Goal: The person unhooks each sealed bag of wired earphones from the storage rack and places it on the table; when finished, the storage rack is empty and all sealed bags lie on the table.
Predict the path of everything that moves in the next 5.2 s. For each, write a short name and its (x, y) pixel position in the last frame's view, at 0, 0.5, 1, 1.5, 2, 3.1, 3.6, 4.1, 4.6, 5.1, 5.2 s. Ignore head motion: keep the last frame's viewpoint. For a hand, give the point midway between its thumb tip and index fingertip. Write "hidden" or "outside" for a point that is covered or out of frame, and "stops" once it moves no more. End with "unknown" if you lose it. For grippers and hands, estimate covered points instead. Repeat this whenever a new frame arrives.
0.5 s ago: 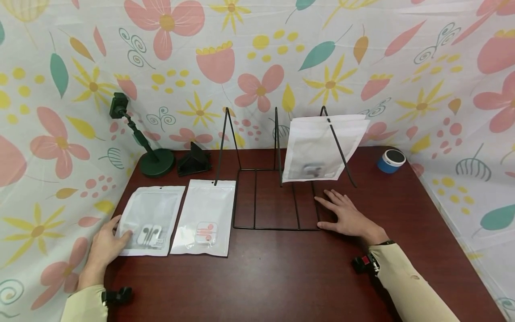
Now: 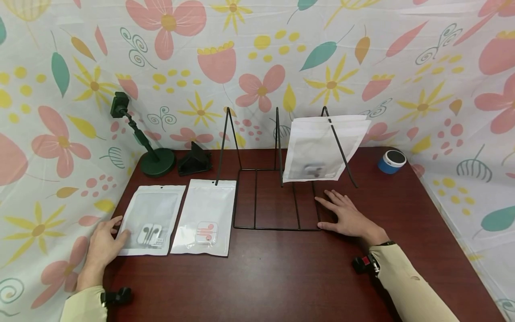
left hand: (132, 225) (137, 220) (152, 211) (172, 203) (194, 199) (242, 198) (254, 202) (261, 205) (266, 208) stops

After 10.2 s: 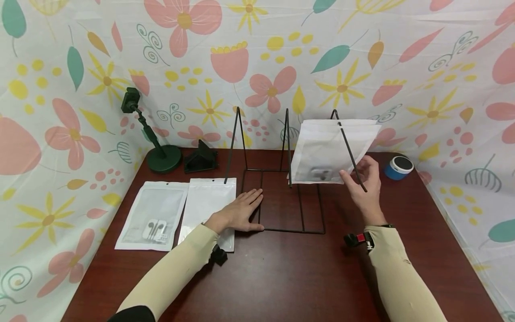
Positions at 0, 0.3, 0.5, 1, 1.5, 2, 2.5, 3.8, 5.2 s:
sealed white bag of black earphones: (331, 153) (331, 154) (331, 152) (331, 153) (332, 155) (333, 155) (334, 158) (338, 165) (343, 174)
right hand: (358, 164) (356, 162) (356, 162) (358, 161) (363, 162) (364, 163) (365, 165) (371, 172) (378, 179)

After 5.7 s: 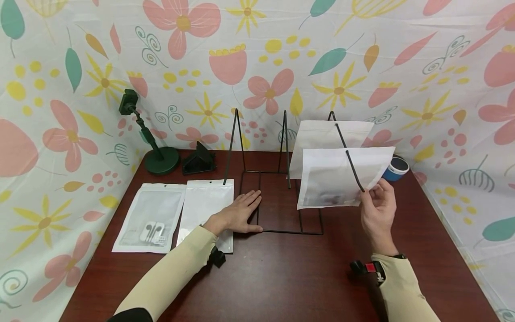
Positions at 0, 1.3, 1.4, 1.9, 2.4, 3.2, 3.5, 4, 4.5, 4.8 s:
sealed white bag of black earphones: (341, 178) (344, 186) (344, 186) (346, 189) (348, 194) (351, 200) (353, 203) (355, 208) (356, 215) (360, 219)
right hand: (375, 182) (378, 191) (379, 191) (380, 195) (383, 199) (387, 204) (388, 207) (390, 212) (392, 217) (396, 222)

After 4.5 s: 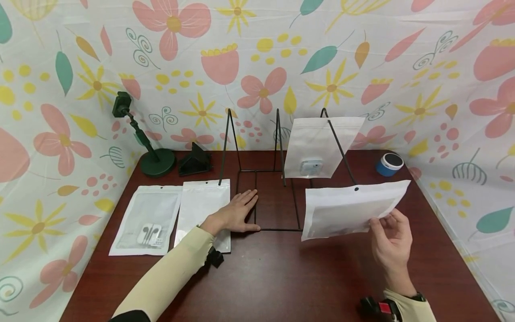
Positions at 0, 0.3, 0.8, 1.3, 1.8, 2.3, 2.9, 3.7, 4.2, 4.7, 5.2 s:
sealed white bag of black earphones: hidden hidden (369, 219) (372, 215) (365, 208) (358, 205) (353, 206) (349, 208) stops
right hand: (386, 213) (390, 217) (401, 221) (406, 219) (406, 214) (400, 210) (395, 210) (390, 208) (389, 209) (387, 211) (387, 214)

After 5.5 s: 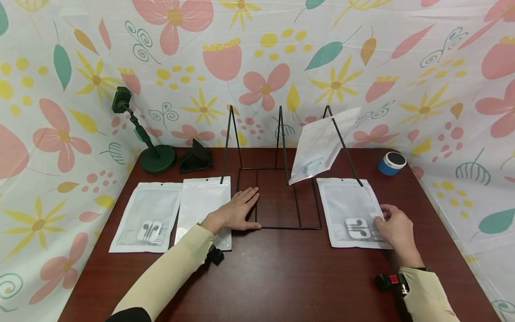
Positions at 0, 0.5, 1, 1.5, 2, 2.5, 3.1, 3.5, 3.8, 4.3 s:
right hand: (389, 214) (389, 204) (387, 186) (376, 174) (366, 165) (358, 158) (349, 154) (345, 152) (342, 151) (340, 154)

